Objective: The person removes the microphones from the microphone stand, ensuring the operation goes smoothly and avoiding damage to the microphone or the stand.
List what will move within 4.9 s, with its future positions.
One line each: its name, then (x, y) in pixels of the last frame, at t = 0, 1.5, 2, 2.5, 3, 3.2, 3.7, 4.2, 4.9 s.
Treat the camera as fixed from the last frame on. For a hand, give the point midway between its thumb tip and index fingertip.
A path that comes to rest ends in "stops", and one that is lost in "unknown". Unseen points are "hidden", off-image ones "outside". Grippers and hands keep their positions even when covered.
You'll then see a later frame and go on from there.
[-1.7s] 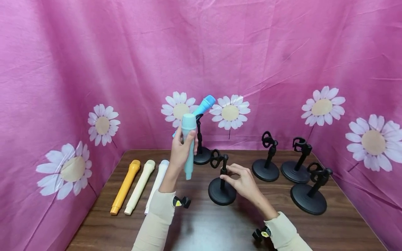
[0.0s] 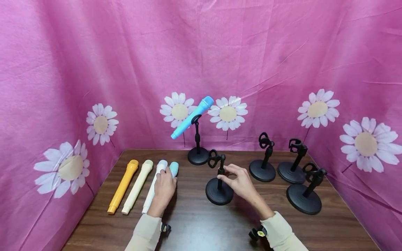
left hand: (174, 176) (224, 154) stops

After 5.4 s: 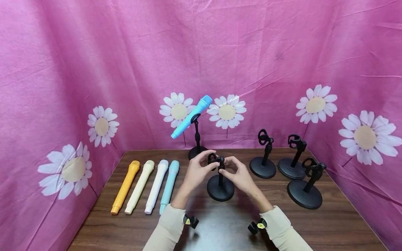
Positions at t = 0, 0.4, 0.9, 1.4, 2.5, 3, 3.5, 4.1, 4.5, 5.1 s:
black microphone stand: (221, 177) (221, 178) (221, 178) (221, 178) (220, 178) (220, 178) (221, 178) (229, 177) (240, 179) (258, 180)
left hand: (222, 158) (222, 160) (222, 160) (222, 160) (219, 161) (219, 162) (219, 161) (225, 162) (221, 160) (203, 152)
right hand: (225, 168) (225, 168) (224, 168) (224, 169) (225, 167) (223, 169) (223, 169) (230, 168) (243, 169) (265, 170)

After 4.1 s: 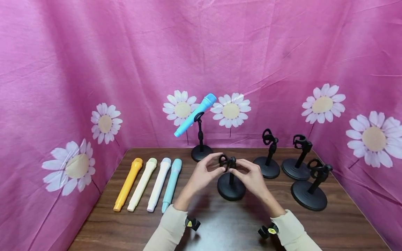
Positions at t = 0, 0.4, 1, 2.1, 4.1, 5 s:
bright blue microphone: (195, 115) (195, 115) (195, 115) (195, 115) (197, 116) (217, 134)
black microphone stand: (232, 177) (243, 179) (262, 181) (277, 182) stops
black microphone stand: (201, 138) (201, 138) (201, 138) (201, 138) (200, 142) (217, 164)
left hand: (228, 162) (224, 159) (206, 151) (191, 130) (200, 119) (218, 137)
right hand: (234, 167) (247, 169) (269, 170) (288, 172) (260, 191) (224, 163)

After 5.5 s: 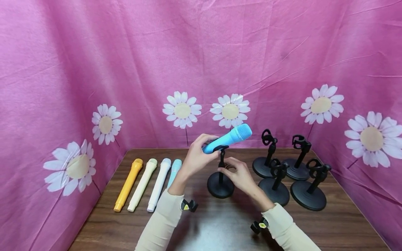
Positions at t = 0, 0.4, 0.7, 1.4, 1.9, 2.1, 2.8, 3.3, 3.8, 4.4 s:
bright blue microphone: (223, 142) (221, 140) (216, 141) (210, 147) (211, 147) (211, 147) (212, 147) (213, 142) (213, 133) (208, 113)
left hand: (223, 145) (221, 145) (219, 146) (217, 151) (217, 150) (216, 145) (221, 136) (222, 131) (223, 120) (217, 99)

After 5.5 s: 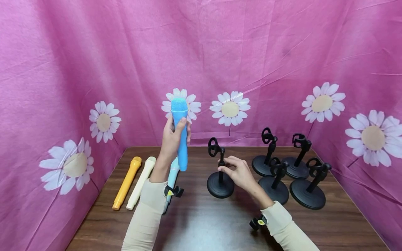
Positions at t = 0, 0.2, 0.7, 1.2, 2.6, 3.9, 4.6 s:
bright blue microphone: (182, 133) (181, 143) (183, 166) (183, 175) (183, 183) stops
left hand: (189, 118) (189, 128) (193, 150) (193, 159) (190, 170) (216, 146) (220, 145)

